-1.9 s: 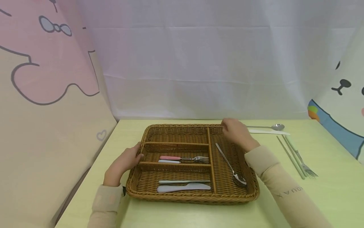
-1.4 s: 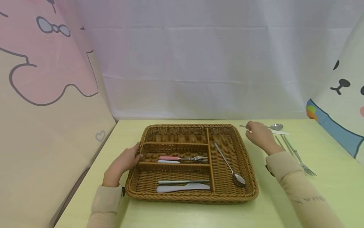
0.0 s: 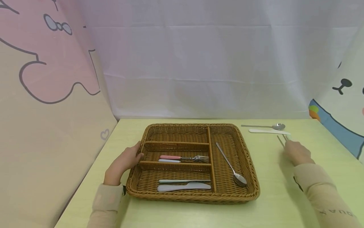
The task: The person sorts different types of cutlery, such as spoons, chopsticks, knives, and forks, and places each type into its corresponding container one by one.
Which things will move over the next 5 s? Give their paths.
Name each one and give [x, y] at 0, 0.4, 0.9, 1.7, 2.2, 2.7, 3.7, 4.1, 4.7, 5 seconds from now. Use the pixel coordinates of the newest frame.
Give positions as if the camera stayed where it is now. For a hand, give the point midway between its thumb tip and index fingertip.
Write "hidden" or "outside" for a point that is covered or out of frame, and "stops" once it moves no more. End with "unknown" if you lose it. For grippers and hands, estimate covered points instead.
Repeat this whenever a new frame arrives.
metal chopstick: [289, 155] [288, 154] [287, 152] [275, 144] [259, 135] [238, 130] [204, 132] [194, 133] [189, 137] [188, 140]

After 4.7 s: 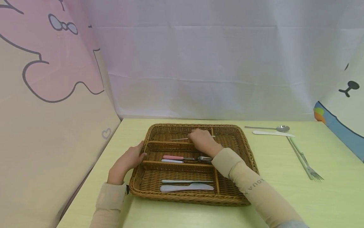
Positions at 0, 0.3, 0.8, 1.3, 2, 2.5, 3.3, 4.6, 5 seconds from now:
right hand: [192, 142] [189, 145] [190, 145] [191, 143] [199, 133] [214, 129] [243, 132] [289, 151] [294, 154]

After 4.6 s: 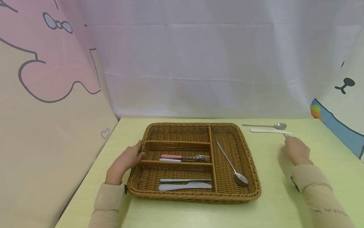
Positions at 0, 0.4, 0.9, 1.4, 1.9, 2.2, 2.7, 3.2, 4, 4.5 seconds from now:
metal chopstick: [286, 136] [286, 136] [295, 154] [294, 155] [293, 153] [287, 149] [276, 142] [260, 134] [231, 128] [214, 128]
right hand: [287, 148] [291, 151] [293, 152] [293, 153] [291, 154] [286, 152] [275, 144] [261, 136] [229, 126] [210, 125]

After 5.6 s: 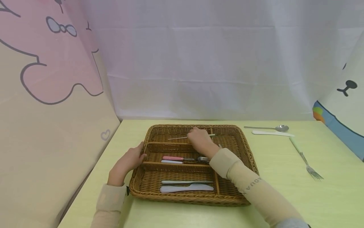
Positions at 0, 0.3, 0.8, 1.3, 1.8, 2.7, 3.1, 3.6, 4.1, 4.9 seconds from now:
right hand: [192, 141] [189, 143] [188, 146] [189, 146] [192, 139] [212, 132] [228, 131] [251, 130] [275, 138] [300, 154]

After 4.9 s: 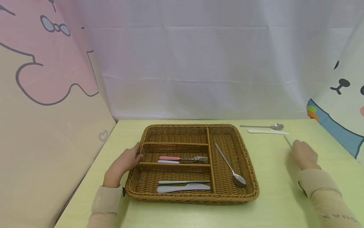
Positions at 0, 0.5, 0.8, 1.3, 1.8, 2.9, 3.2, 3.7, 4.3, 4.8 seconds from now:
green-handled fork: [299, 156] [299, 155] [298, 155] [297, 155] [293, 152] [263, 141] [255, 138] [239, 137] [213, 141] [198, 149]

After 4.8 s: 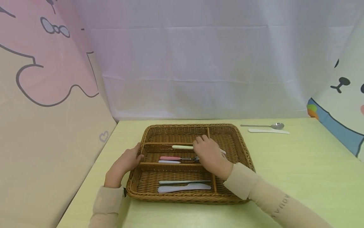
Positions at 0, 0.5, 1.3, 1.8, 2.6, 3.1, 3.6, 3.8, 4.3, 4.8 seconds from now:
green-handled fork: [198, 149] [189, 155] [185, 158] stops
right hand: [198, 148] [187, 155] [184, 158] [184, 159] [194, 146] [211, 136] [232, 130] [239, 128] [251, 130] [259, 132]

